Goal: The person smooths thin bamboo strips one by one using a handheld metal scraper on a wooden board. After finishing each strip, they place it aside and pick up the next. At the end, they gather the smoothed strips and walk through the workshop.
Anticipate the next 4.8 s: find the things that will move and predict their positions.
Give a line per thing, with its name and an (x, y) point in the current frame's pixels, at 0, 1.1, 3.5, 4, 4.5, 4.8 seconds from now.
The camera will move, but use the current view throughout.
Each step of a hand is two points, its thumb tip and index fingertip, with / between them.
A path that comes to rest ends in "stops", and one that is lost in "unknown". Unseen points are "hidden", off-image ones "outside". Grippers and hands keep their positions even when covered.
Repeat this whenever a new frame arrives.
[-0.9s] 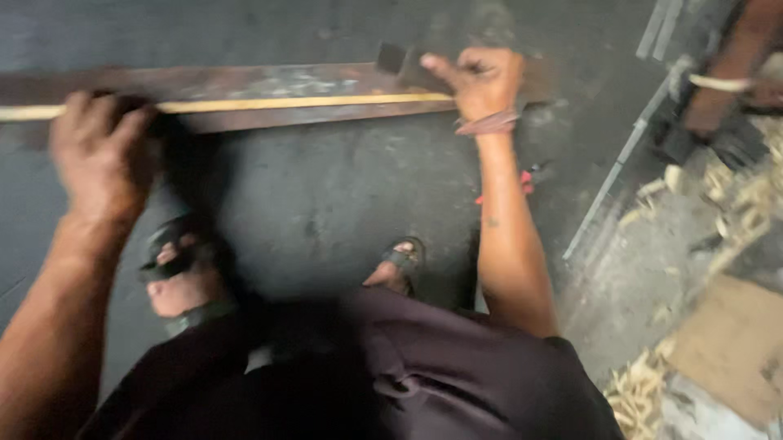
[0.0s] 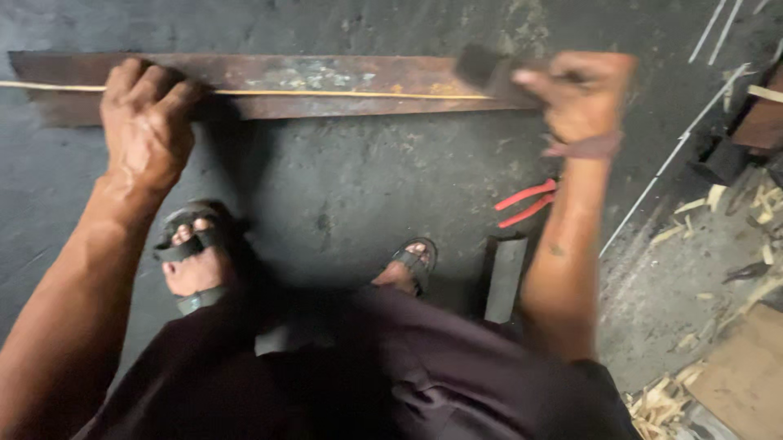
thin bamboo strip: (294, 93) (245, 94) hidden (374, 90) (331, 93) (343, 94)
dark metal scraper: (504, 76) (395, 71) (552, 80) (510, 64) (299, 91) (160, 81)
left hand: (184, 104)/(198, 95) (233, 116)/(237, 95) unknown
right hand: (519, 69)/(547, 97) (394, 60)/(452, 88) (576, 61)/(587, 74) (523, 52)/(548, 72) (266, 74)/(332, 90) (113, 65)/(215, 86)

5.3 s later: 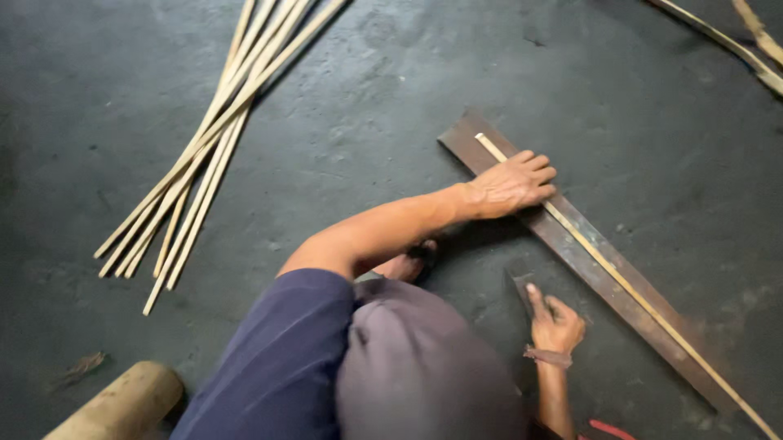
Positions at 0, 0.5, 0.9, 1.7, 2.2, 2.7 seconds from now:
thin bamboo strip: (624, 285) (560, 237) (568, 198) hidden hidden (729, 311)
dark metal scraper: (529, 296) (535, 300) (549, 316) (537, 322) stops
bundle of bamboo strips: (226, 122) (226, 122) (226, 122) (231, 103) (255, 93) (177, 193)
left hand: (535, 201)/(538, 193) (444, 216)/(461, 205) (453, 225)/(457, 214) (246, 120)/(217, 90) (244, 120)/(233, 107) (208, 174)/(200, 178)
right hand: (526, 286)/(541, 311) (521, 306)/(542, 306) (534, 304)/(577, 304) (650, 320)/(677, 322) (678, 331)/(702, 337) (622, 372)/(652, 392)

